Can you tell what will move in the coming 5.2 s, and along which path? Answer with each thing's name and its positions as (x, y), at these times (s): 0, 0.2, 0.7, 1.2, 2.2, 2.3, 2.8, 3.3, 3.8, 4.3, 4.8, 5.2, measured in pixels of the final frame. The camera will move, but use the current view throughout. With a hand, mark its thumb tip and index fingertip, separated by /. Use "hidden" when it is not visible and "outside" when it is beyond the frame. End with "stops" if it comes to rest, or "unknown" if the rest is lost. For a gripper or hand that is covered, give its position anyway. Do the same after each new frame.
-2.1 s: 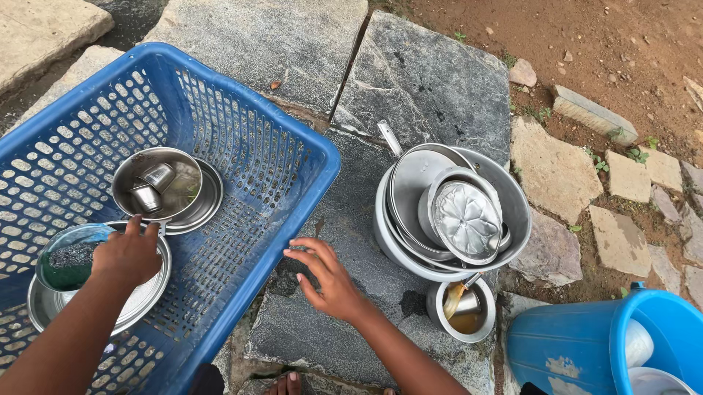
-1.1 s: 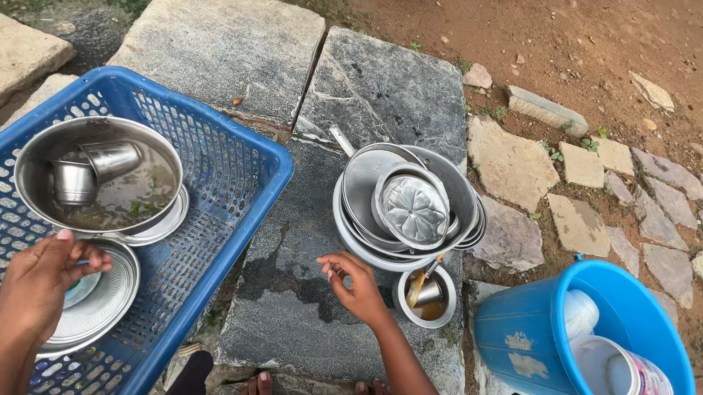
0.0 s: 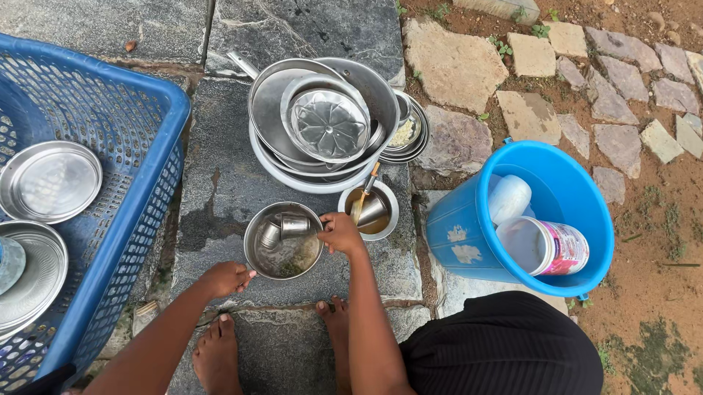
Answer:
steel saucepan with stub handle: (283, 240) (284, 231) (284, 220) stops
small steel cup: (270, 234) (268, 224) (275, 214) (272, 216) (320, 253) (325, 256) (327, 264) (331, 277) stops
small steel cup: (294, 225) (294, 217) (293, 223) (293, 230) (358, 244) (361, 245) (362, 259) stops
yellow tea strainer: (361, 200) (361, 200) (361, 200) (361, 200) (361, 200) (361, 200) (361, 200) (365, 185) (383, 203) (407, 192) (403, 201) (397, 219)
left hand: (255, 273)/(241, 289) (257, 260)/(242, 275) (266, 212)/(272, 203) (263, 208)/(267, 204) (326, 268)/(330, 261) (325, 274)/(330, 270) (324, 292)/(331, 284) (327, 260)/(328, 261) (333, 236)/(328, 238) (329, 219)/(325, 222) (324, 224)/(324, 223) (321, 223)/(321, 223)
right hand: (319, 236)/(316, 224) (319, 230)/(319, 215) (296, 211)/(288, 206) (301, 217)/(300, 218) (358, 261)/(364, 260) (360, 264)/(369, 258) (371, 199)/(380, 199) (382, 177)/(385, 174) (431, 218)/(428, 214) (422, 197)/(421, 195) (388, 213)/(392, 210) (381, 212)/(382, 211)

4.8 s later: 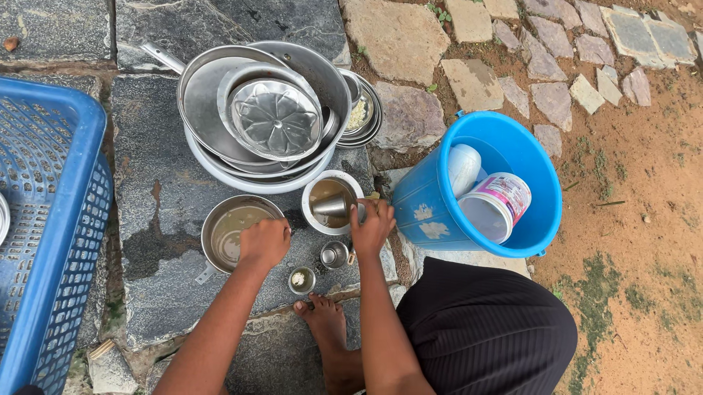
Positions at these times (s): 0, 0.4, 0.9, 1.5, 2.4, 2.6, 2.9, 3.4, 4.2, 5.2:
yellow tea strainer: (370, 204) (368, 225) stops
tall steel tumbler: (331, 205) (328, 206) (344, 195) (373, 168) (357, 184) stops
flower-embossed steel lid: (275, 118) (275, 118) (275, 118) (275, 118) (266, 134) (213, 162) (148, 235) (175, 307) (172, 338) (172, 338)
aluminium curry pot: (269, 111) (269, 111) (269, 111) (269, 111) (269, 111) (269, 111) (269, 111) (270, 115) (236, 127) (222, 173)
slotted steel serving spoon: hidden hidden hidden hidden hidden (277, 132) (277, 132) (277, 132) (246, 136) (254, 158)
left hand: (286, 234)/(286, 232) (282, 234)/(282, 233) (282, 234)/(282, 232) (279, 233)/(281, 232) (200, 152)/(206, 147) (152, 149)/(171, 159) (120, 215)/(112, 190) (136, 274)/(136, 264) (166, 157)/(166, 146) (191, 169)/(186, 137)
right hand: (353, 211)/(358, 208) (345, 208)/(347, 207) (358, 201)/(358, 201) (372, 173)/(375, 171) (284, 168)/(272, 155) (240, 207)/(216, 205) (264, 191)/(254, 182) (282, 163)/(291, 130) (282, 175)/(273, 172) (303, 191)/(297, 181)

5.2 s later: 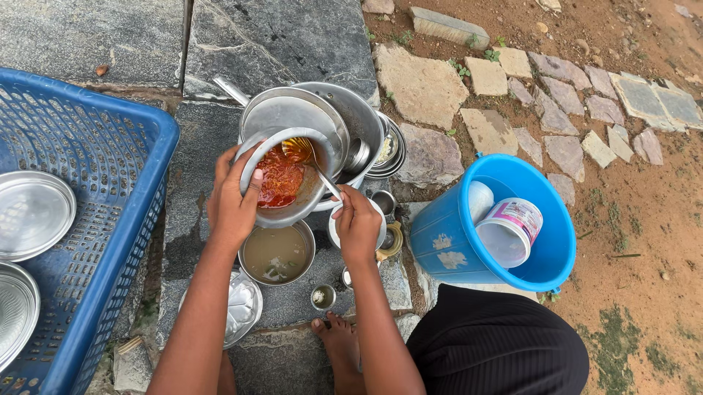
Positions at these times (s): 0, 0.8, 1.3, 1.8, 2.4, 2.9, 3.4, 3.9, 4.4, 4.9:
aluminium curry pot: (281, 176) (270, 184) (237, 221) (231, 234) (245, 232) (246, 217) (270, 211) (280, 223) (278, 215) (281, 216)
slotted steel serving spoon: (311, 163) (299, 190) (257, 248) (290, 243) (307, 231) (301, 213) (290, 227) (317, 222) (305, 225) (307, 227)
left hand: (259, 169)/(257, 144) (243, 176)/(237, 153) (204, 229)/(190, 212) (214, 242)/(199, 224) (240, 243)/(232, 223) (227, 233)/(215, 211) (262, 238)/(249, 205) (269, 261)/(275, 224) (261, 254)/(265, 215) (266, 251)/(269, 216)
right hand: (343, 197)/(338, 189) (337, 205)/(328, 200) (293, 244)/(282, 243) (327, 242)/(317, 240) (339, 235)/(329, 228) (342, 222)/(336, 210) (319, 235)/(305, 228) (335, 230)/(321, 216) (321, 235)/(304, 226) (327, 229)/(314, 221)

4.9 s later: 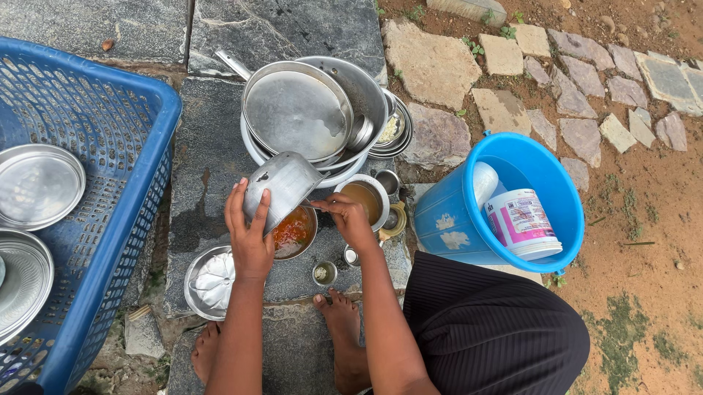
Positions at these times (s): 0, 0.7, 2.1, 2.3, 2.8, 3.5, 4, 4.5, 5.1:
aluminium curry pot: (281, 190) (267, 183) (277, 173) (292, 175) (275, 171) (230, 185) (227, 187) (226, 183) (259, 194)
slotted steel serving spoon: (308, 203) (311, 192) (316, 184) (324, 192) (310, 199) (306, 214) (295, 223) (302, 211) (298, 183)
left hand: (268, 226)/(270, 191) (255, 217)/(246, 182) (274, 205)/(274, 180) (279, 212)/(292, 185) (264, 211)/(276, 183) (233, 207)/(224, 186) (230, 204)/(219, 187) (220, 202)/(209, 182) (247, 210)/(240, 195)
right hand: (329, 208)/(316, 199) (346, 210)/(334, 198) (354, 202)/(338, 190) (348, 202)/(331, 187) (353, 205)/(337, 195) (331, 223)/(324, 217) (315, 230)/(300, 221) (339, 220)/(326, 211) (333, 204)/(322, 188)

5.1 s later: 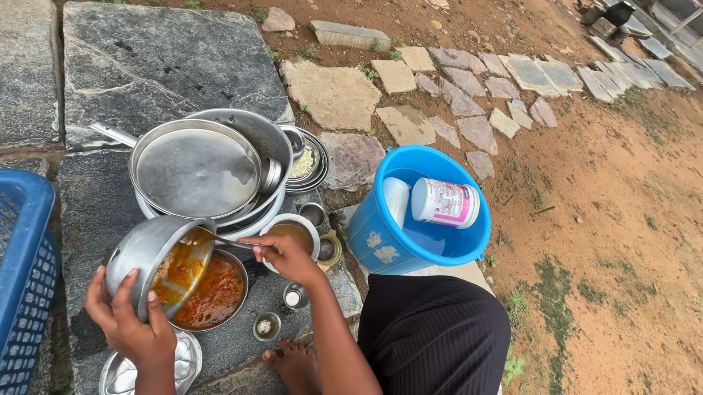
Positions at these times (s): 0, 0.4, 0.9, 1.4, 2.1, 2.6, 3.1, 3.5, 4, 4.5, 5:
aluminium curry pot: (163, 267) (164, 253) (174, 248) (184, 250) (106, 297) (114, 307) (100, 330) (111, 322) (105, 341) stops
slotted steel serving spoon: (213, 239) (194, 273) (240, 249) (247, 242) (231, 264) (162, 303) (121, 314) stops
large rimmed steel plate: (196, 170) (196, 170) (196, 170) (196, 170) (196, 170) (196, 170) (196, 170) (211, 176) (208, 197) (172, 225) (208, 212)
left hand: (151, 288)/(138, 275) (161, 279)/(152, 261) (175, 287)/(180, 257) (182, 287)/(191, 259) (94, 312)/(72, 293) (87, 329)/(59, 333) (65, 359)/(35, 373) (116, 326)/(63, 355) (158, 240)/(152, 228) (149, 259)/(113, 253) (47, 270)/(53, 265)
right hand: (255, 252)/(238, 239) (242, 276)/(227, 268) (272, 254)/(246, 245) (278, 251)/(257, 238) (271, 264)/(257, 260) (187, 311)/(175, 294) (210, 217)/(203, 201) (208, 228)/(209, 214) (233, 249)/(236, 230) (236, 254)/(235, 214) (276, 193)/(276, 196)

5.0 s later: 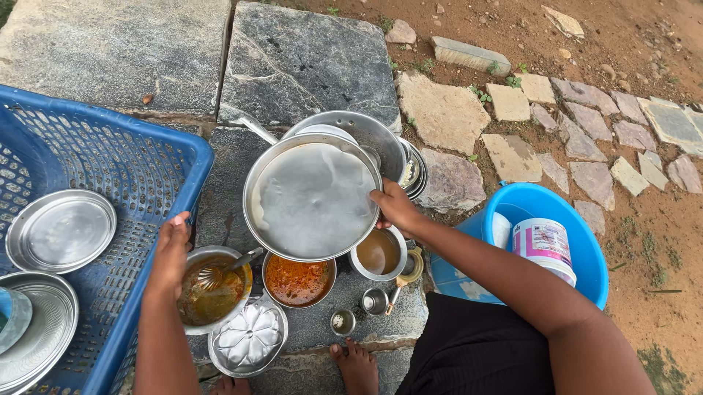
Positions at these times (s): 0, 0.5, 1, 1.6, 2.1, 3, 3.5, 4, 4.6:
large rimmed steel plate: (312, 196) (246, 191) (211, 183) (185, 196) (202, 196) (207, 187) (195, 164) (220, 138) (253, 141)
large rimmed steel plate: hidden hidden hidden (186, 245) (189, 236) (194, 224) (206, 212) (208, 210) (198, 214)
left hand: (183, 216)/(184, 213) (164, 190)/(167, 201) (146, 180)/(140, 162) (120, 192)/(115, 186) (166, 190)/(145, 181) (155, 193)/(152, 185) (163, 210)/(154, 201) (165, 232)/(149, 215) (163, 246)/(133, 232)
right hand: (370, 192)/(368, 195) (311, 185)/(309, 189) (283, 186)/(276, 153) (250, 233)/(242, 229) (256, 239)/(241, 241) (220, 225)/(219, 222) (216, 171)/(225, 174) (201, 154)/(211, 151) (262, 179)/(262, 180)

